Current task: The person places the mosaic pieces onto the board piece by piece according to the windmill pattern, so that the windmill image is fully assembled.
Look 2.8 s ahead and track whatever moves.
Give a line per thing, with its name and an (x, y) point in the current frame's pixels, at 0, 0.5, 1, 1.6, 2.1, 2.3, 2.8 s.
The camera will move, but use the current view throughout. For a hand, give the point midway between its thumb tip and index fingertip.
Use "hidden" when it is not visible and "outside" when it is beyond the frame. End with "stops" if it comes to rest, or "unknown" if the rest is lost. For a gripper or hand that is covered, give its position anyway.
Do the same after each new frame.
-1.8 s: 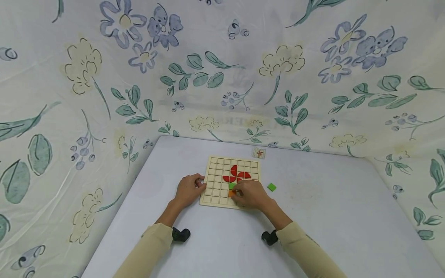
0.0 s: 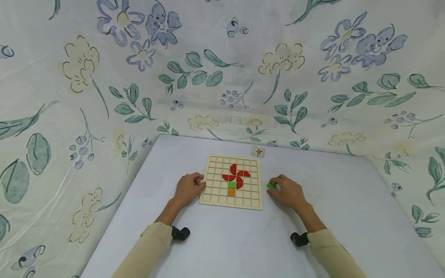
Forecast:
green square mosaic tile: (272, 185) (271, 186) (267, 183) (245, 189) (233, 196) (230, 198) (229, 199)
right hand: (265, 187) (266, 188) (262, 185) (240, 190) (228, 198) (226, 199) (225, 199)

